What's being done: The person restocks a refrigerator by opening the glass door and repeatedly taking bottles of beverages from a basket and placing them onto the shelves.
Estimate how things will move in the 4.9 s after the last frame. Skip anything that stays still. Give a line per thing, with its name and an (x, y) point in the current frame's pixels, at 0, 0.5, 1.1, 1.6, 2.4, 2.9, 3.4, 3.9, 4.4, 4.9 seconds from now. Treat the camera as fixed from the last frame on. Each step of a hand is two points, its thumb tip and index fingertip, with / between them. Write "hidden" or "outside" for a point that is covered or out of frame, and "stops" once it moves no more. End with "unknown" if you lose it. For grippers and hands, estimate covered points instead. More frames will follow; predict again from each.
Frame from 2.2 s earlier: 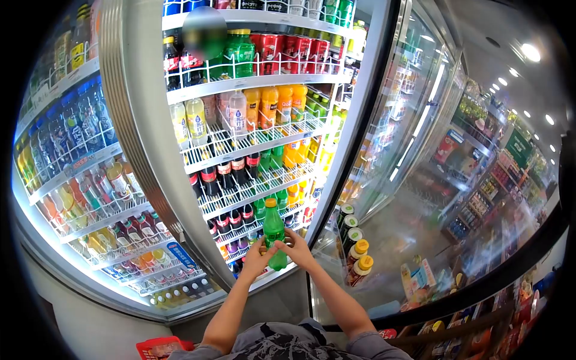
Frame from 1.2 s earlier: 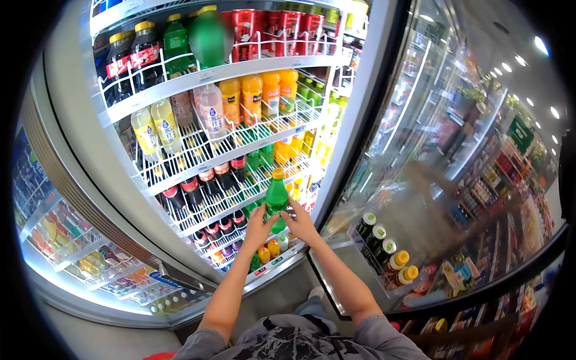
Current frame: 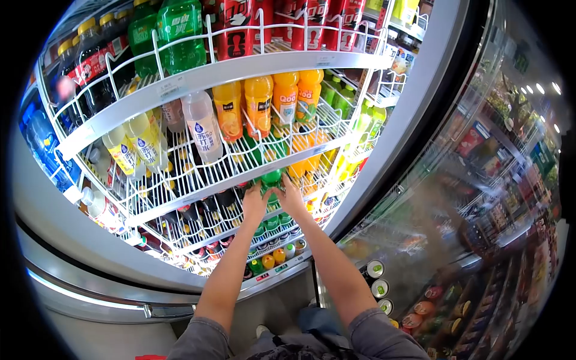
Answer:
left hand: (271, 190)/(260, 180) (270, 200)/(254, 181) (244, 255)/(226, 231) (237, 312)/(226, 294) outside unknown
right hand: (275, 189)/(283, 173) (270, 190)/(288, 165) (257, 244)/(281, 216) (255, 312)/(262, 287) outside outside unknown

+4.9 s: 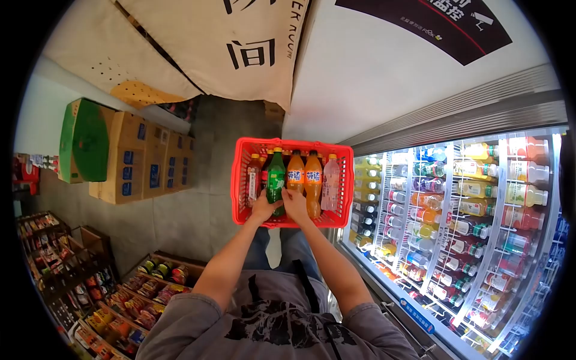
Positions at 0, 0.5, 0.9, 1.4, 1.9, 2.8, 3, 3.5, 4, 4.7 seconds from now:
green soda bottle with yellow cap: (276, 180) (269, 181) (304, 194) (395, 290) (400, 346) (410, 347) (405, 346) (397, 358) outside outside
left hand: (281, 203)/(268, 188) (270, 207)/(266, 191) (293, 230)/(298, 200) (368, 312)/(389, 291) (374, 358)/(392, 348) (385, 358)/(408, 344) (380, 357)/(402, 343) outside/(389, 357) outside outside
right hand: (284, 189)/(286, 193) (269, 203)/(272, 192) (297, 226)/(305, 207) (371, 314)/(389, 298) (384, 359)/(392, 351) (423, 357)/(411, 358) (422, 357)/(411, 357) outside outside outside

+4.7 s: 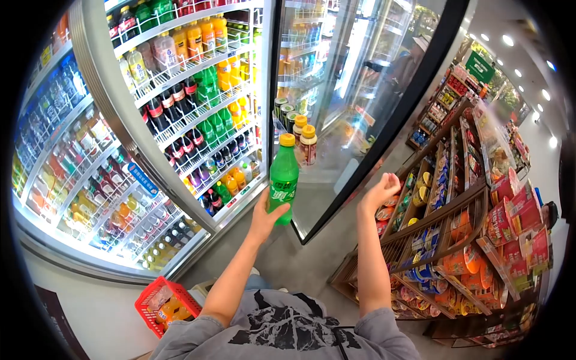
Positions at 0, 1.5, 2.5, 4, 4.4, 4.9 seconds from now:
green soda bottle with yellow cap: (284, 179) (232, 85) (224, 69) (220, 78) stops
left hand: (289, 206)/(277, 186) (231, 94)/(225, 89) (220, 80)/(216, 71) (232, 108)/(232, 101) (236, 117)/(234, 107) (210, 171)/(207, 160)
right hand: (388, 175)/(392, 175) (235, 91)/(241, 84) (224, 75)/(228, 67) (236, 101)/(240, 90) (246, 111)/(246, 101) (219, 147)/(219, 155)

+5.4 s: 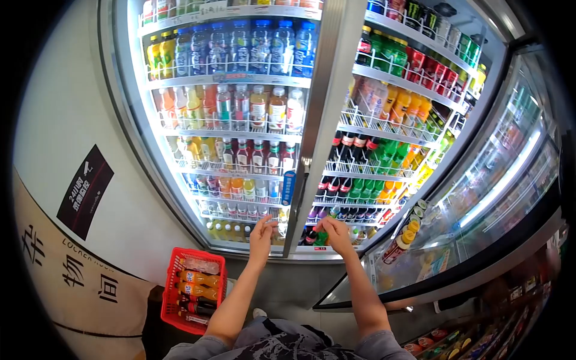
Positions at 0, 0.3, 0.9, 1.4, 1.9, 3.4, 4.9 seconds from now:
orange Fanta bottle with black cap: (197, 290) (197, 290) (197, 290) (197, 290) (197, 290) (190, 293) (257, 248)
left hand: (270, 226)/(272, 217) (249, 220)/(252, 212) (227, 223)/(224, 213) (212, 276)/(206, 270) (181, 309)/(176, 304) (192, 293)/(198, 293) (269, 261)/(259, 253)
right hand: (323, 222)/(318, 228) (302, 217)/(301, 224) (236, 214)/(238, 223) (212, 246)/(217, 255) (185, 262)/(188, 269) (190, 290)/(194, 290) (263, 258)/(259, 241)

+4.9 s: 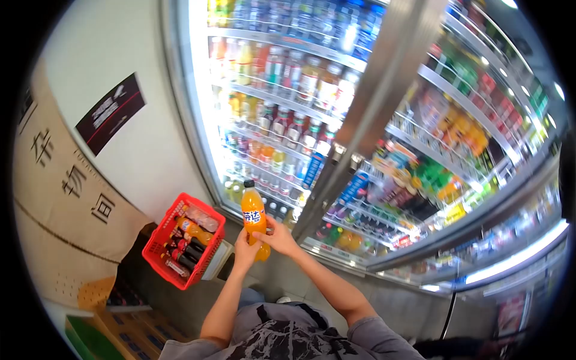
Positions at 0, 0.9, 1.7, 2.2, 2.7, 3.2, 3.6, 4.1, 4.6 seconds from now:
orange Fanta bottle with black cap: (255, 220) (312, 183) (289, 192) (304, 220) (329, 291) (370, 345) (398, 336) (432, 239) (439, 210)
glass refrigerator door: (436, 153) (436, 153) (448, 158) (438, 188) (447, 241) (468, 302) (488, 317) stops
left hand: (262, 238)/(256, 226) (315, 201)/(308, 186) (289, 212)/(287, 194) (301, 240)/(302, 223) (321, 312)/(328, 289) outside/(367, 342) (388, 346)/(396, 334) (427, 236)/(429, 238) (436, 211)/(435, 209)
right hand: (256, 233)/(260, 213) (344, 168)/(344, 174) (355, 165)/(343, 177) (350, 225)/(338, 241) (371, 320)/(354, 325) outside (393, 350)/(405, 347) (435, 247)/(439, 243) (444, 219)/(446, 216)

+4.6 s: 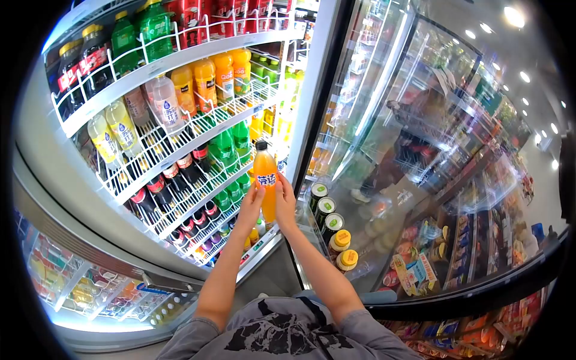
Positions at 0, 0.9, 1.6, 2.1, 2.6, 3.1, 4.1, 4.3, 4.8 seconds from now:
orange Fanta bottle with black cap: (265, 181) (274, 145) (267, 123) (273, 119) (261, 124) (256, 125) (257, 132) stops
left hand: (262, 188)/(261, 180) (274, 152)/(264, 143) (267, 133)/(257, 124) (265, 136)/(260, 127) (261, 137)/(252, 129) (264, 136)/(255, 138) (285, 198)/(284, 190) (292, 227)/(290, 215) (250, 308)/(246, 295)
right hand: (279, 183)/(278, 174) (284, 148)/(284, 139) (268, 134)/(274, 120) (266, 132)/(273, 120) (258, 135)/(264, 126) (254, 136)/(262, 121) (296, 204)/(293, 194) (315, 225)/(309, 214) (274, 297)/(269, 302)

